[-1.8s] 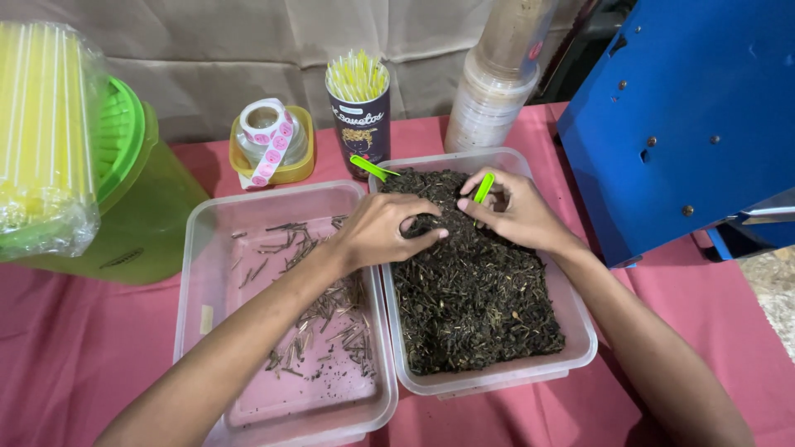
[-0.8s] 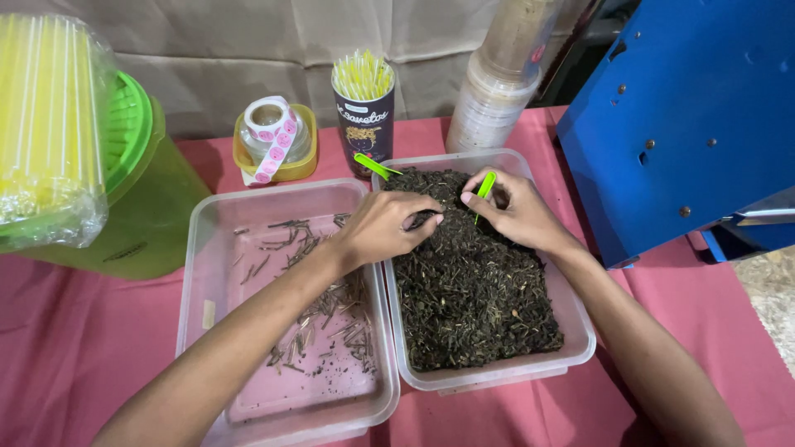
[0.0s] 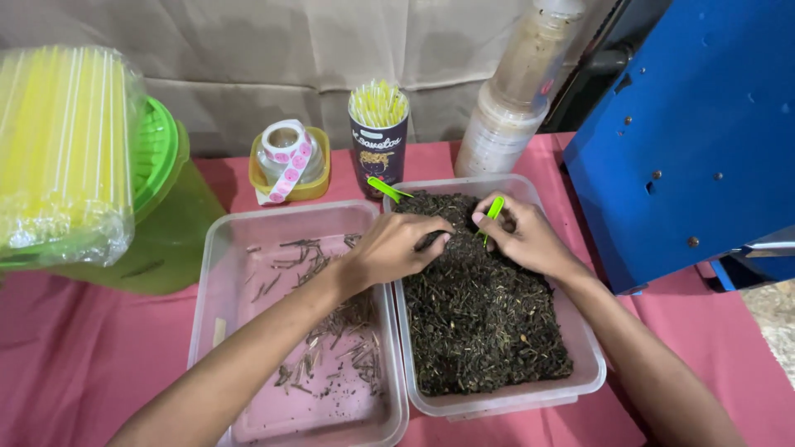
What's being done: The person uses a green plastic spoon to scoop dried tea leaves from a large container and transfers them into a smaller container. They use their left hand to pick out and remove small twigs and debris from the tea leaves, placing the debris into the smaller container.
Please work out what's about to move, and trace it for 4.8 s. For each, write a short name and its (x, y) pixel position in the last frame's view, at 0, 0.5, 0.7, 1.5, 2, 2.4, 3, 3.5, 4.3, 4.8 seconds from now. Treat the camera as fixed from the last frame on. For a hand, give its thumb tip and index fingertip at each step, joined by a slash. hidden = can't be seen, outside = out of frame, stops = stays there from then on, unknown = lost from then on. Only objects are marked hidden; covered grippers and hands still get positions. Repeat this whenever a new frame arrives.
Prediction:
green plastic spoon: (492, 214) (501, 214) (507, 205) (500, 190) (511, 205) (503, 212) (500, 207) (491, 211) (487, 214) (495, 200)
left hand: (444, 238)/(445, 238) (441, 236)/(446, 233) (438, 235)/(444, 231) (440, 233)/(441, 234) (441, 235)/(440, 236) (440, 237)/(446, 234) (445, 239)/(461, 221) (446, 243)/(451, 236) (445, 242)/(455, 236) (442, 236)/(451, 231)
right hand: (477, 218)/(473, 215) (509, 197)/(508, 199) (518, 192)/(514, 188) (511, 190)/(505, 190) (523, 184)/(522, 197) (515, 188)/(514, 203) (526, 187)/(518, 198) (515, 191)/(508, 201) (511, 195)/(504, 205) (522, 186)/(511, 192)

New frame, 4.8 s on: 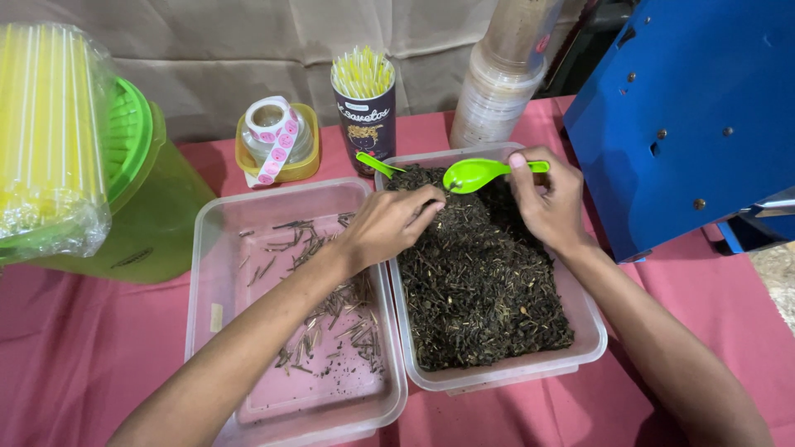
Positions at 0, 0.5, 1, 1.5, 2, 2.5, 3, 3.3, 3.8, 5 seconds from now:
green plastic spoon: (489, 170) (502, 179) (503, 186) (502, 188) (501, 190) (500, 191) (503, 190) (504, 188) (502, 191) (499, 184)
left hand: (435, 210)/(444, 205) (436, 211)/(429, 209) (436, 213)/(428, 210) (435, 217)/(427, 216) (436, 217)/(426, 215) (436, 219)/(427, 216) (438, 216)/(438, 210) (437, 216)/(443, 212) (440, 216)/(447, 212) (441, 217)/(451, 206)
right hand: (517, 153)/(506, 161) (522, 160)/(518, 178) (525, 162)/(522, 184) (520, 162)/(520, 185) (517, 163)/(518, 186) (516, 162)/(516, 186) (525, 160)/(524, 185) (521, 163)/(523, 176) (522, 163)/(523, 175) (522, 160)/(518, 169)

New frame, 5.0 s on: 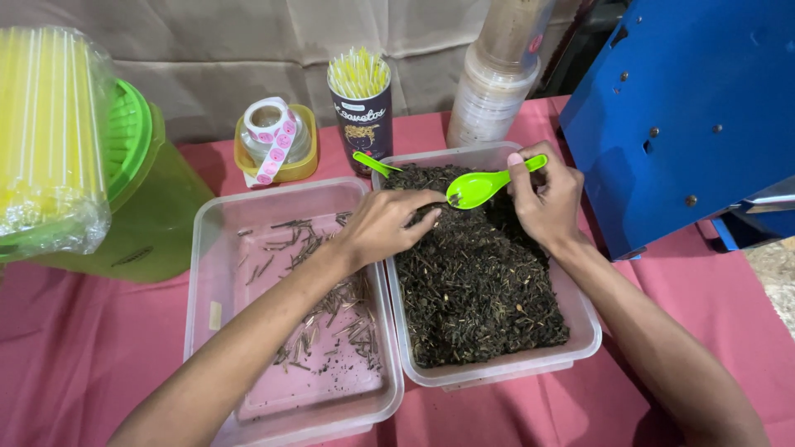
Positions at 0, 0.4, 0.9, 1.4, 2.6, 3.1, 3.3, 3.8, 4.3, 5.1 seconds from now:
green plastic spoon: (493, 181) (489, 186) (484, 186) (451, 189) (475, 262) (463, 280) (445, 254) (389, 283) (433, 249) (433, 259)
left hand: (437, 215)/(447, 203) (438, 219)/(448, 213) (438, 217)/(443, 212) (430, 215)/(431, 214) (410, 274)/(414, 262) (409, 261)/(416, 253) (398, 257)/(403, 256) (353, 303)/(328, 302) (385, 246)/(375, 246) (392, 198)/(385, 197)
right hand: (516, 158)/(512, 167) (512, 162)/(511, 172) (502, 172)/(503, 179) (461, 184)/(459, 189) (464, 251)/(491, 262) (463, 287)/(475, 281) (453, 262)/(457, 260) (413, 286)/(396, 277) (438, 260)/(447, 255) (441, 266)/(430, 268)

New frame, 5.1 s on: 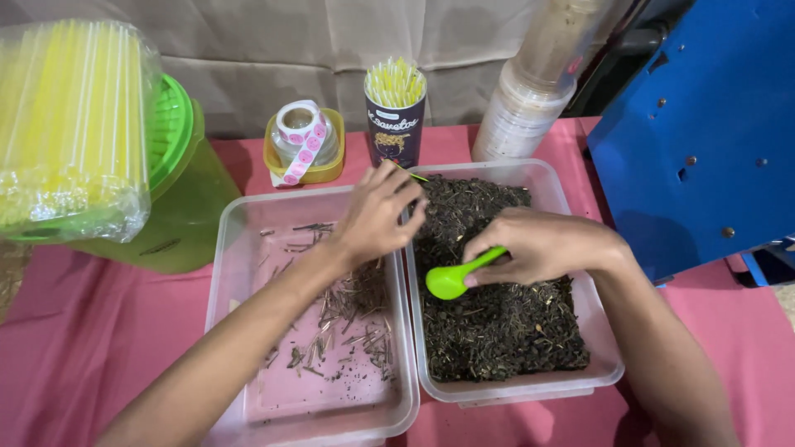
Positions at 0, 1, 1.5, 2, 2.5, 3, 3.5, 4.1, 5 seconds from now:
green plastic spoon: (462, 272) (491, 291) (525, 225) (455, 270) (522, 227) (494, 265) (517, 205) (537, 157) (503, 181)
left hand: (422, 207)/(415, 205) (419, 210)/(397, 192) (418, 207)/(395, 192) (416, 209)/(396, 191) (414, 205)/(397, 186) (416, 208)/(395, 192) (413, 206)/(398, 185) (422, 208)/(387, 192) (452, 206)/(459, 199)
right hand: (471, 279)/(459, 280) (494, 302)/(477, 295) (522, 234)/(515, 226) (462, 280)/(449, 271) (532, 241)/(522, 241) (494, 280)/(487, 271) (521, 228)/(507, 199) (536, 141)/(557, 136) (508, 154)/(517, 168)

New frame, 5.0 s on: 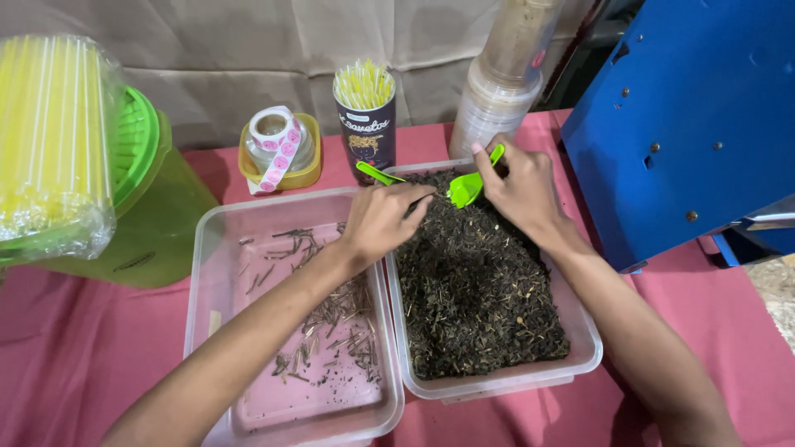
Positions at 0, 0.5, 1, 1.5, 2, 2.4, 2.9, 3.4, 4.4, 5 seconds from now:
left hand: (426, 205)/(434, 199) (428, 210)/(436, 203) (426, 211)/(425, 205) (422, 208)/(424, 205) (425, 210)/(425, 206) (423, 211)/(423, 210) stops
right hand: (477, 152)/(487, 165) (476, 156)/(484, 171) (478, 155)/(485, 170) (471, 166)/(475, 169) (466, 165)/(471, 172) (494, 145)/(505, 173) (485, 152)/(500, 176) (472, 163)/(486, 181) (473, 178)/(480, 175) (465, 180)/(474, 187)

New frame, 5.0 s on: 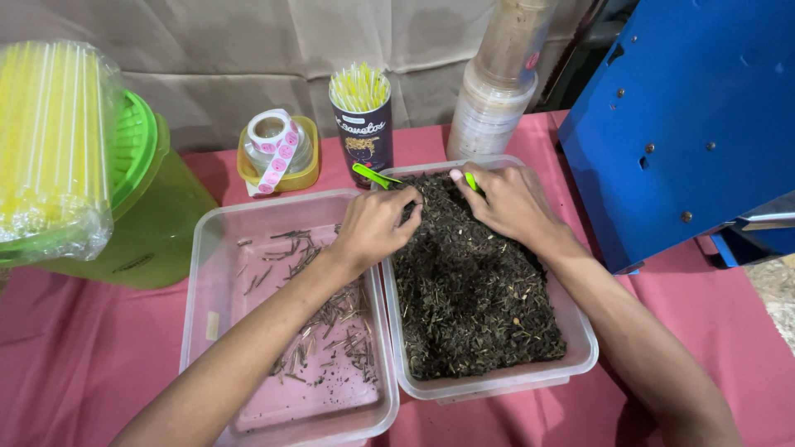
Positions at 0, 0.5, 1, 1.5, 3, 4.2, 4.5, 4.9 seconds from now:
green plastic spoon: (471, 181) (472, 188) (477, 181) (469, 178) (463, 195) (486, 187) (485, 179) (480, 176)
right hand: (460, 181)/(470, 188) (455, 183)/(476, 199) (470, 166)/(490, 190) (458, 178)/(465, 180) (445, 195)/(464, 202) (499, 145)/(485, 176) (501, 157)/(495, 180) (497, 155)/(494, 174)

